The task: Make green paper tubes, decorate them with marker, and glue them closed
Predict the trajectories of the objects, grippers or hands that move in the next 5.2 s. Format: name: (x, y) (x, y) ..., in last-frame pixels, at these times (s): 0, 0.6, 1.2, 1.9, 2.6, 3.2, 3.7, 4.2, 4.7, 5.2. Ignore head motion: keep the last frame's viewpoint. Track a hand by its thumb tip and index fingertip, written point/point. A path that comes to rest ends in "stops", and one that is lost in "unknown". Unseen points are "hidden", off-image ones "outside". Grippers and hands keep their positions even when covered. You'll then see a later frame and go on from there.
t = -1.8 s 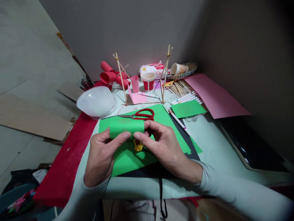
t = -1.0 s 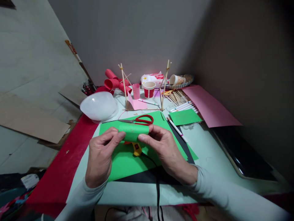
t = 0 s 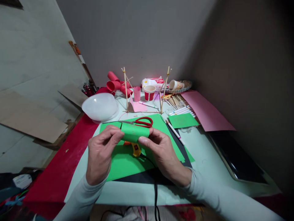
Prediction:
green paper tube: (135, 133) (137, 127) (133, 138) (156, 143) (156, 139) (140, 128) (144, 131) (148, 133) (147, 135) (144, 133)
left hand: (124, 133)/(122, 139) (130, 134)/(122, 115) (148, 145)/(138, 125) (136, 147)/(130, 127) (130, 143)/(129, 135) (141, 142)/(133, 145) (143, 145)/(132, 148) (146, 147)/(136, 150) (143, 146)/(132, 148) (135, 146)/(126, 139)
right hand: (137, 138)/(142, 140) (146, 131)/(145, 132) (140, 142)/(143, 123) (151, 155)/(149, 130) (163, 140)/(165, 143) (157, 118)/(153, 125) (150, 141)/(153, 109) (150, 141)/(156, 110) (155, 139)/(153, 113) (154, 132)/(150, 117)

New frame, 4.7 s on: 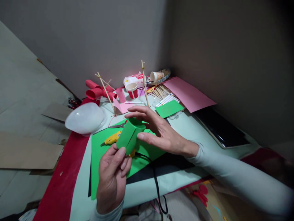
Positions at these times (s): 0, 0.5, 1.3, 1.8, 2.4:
green paper tube: (130, 135) (128, 134) (66, 151) (64, 154) (62, 157)
yellow hot glue gun: (116, 139) (116, 139) (116, 139) (119, 140) (113, 145)
left hand: (128, 147)/(121, 151) (122, 149)/(113, 145) (65, 154)/(66, 157) unknown
right hand: (136, 137)/(129, 112) (134, 131)/(130, 116) (130, 138)/(135, 144) (129, 149)/(130, 144) (126, 149)/(128, 150)

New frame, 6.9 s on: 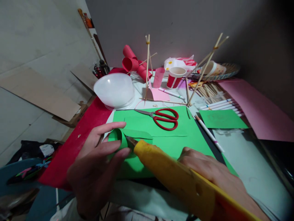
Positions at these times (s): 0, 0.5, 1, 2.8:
green paper tube: (127, 140) (127, 140) (126, 139) (122, 136)
left hand: (127, 146)/(132, 148) (128, 145)/(132, 148) (125, 146)/(129, 148) (112, 137)/(113, 142)

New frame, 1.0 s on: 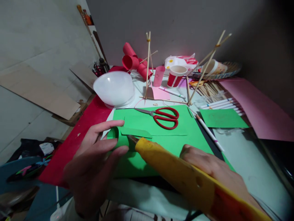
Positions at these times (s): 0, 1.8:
left hand: (125, 144)/(129, 146) (111, 136)/(113, 141)

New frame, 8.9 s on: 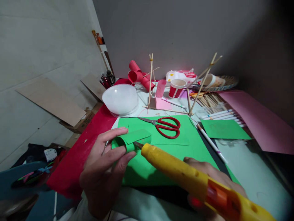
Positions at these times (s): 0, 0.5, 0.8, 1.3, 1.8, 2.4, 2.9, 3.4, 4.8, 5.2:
green paper tube: (130, 141) (133, 142) (133, 142) (131, 134) (114, 128) (162, 136) (180, 137) (177, 141) (179, 141) (173, 137)
yellow hot glue gun: hidden hidden hidden (222, 130) (173, 138) (188, 163) stops
left hand: (128, 149)/(131, 156) (130, 149)/(138, 155) (129, 149)/(135, 156) (120, 138)/(121, 141) (103, 132)/(104, 129) (151, 140)/(144, 133) (159, 147)/(162, 132) (178, 147)/(169, 135) unknown

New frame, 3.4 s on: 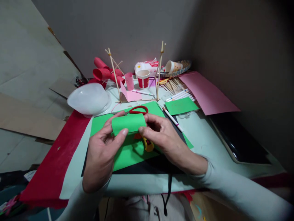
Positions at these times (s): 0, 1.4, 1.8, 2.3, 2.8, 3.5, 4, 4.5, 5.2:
green paper tube: (129, 124) (131, 123) (125, 121) (110, 116) (113, 118) (134, 131) (129, 140) (131, 143) (139, 131)
right hand: (140, 131)/(144, 131) (139, 129)/(143, 131) (140, 121)/(139, 115) (151, 101)/(149, 106) (138, 106)/(141, 119) (116, 150)/(123, 127) (115, 171)/(117, 121) (120, 169)/(113, 126) (128, 145)/(120, 111)

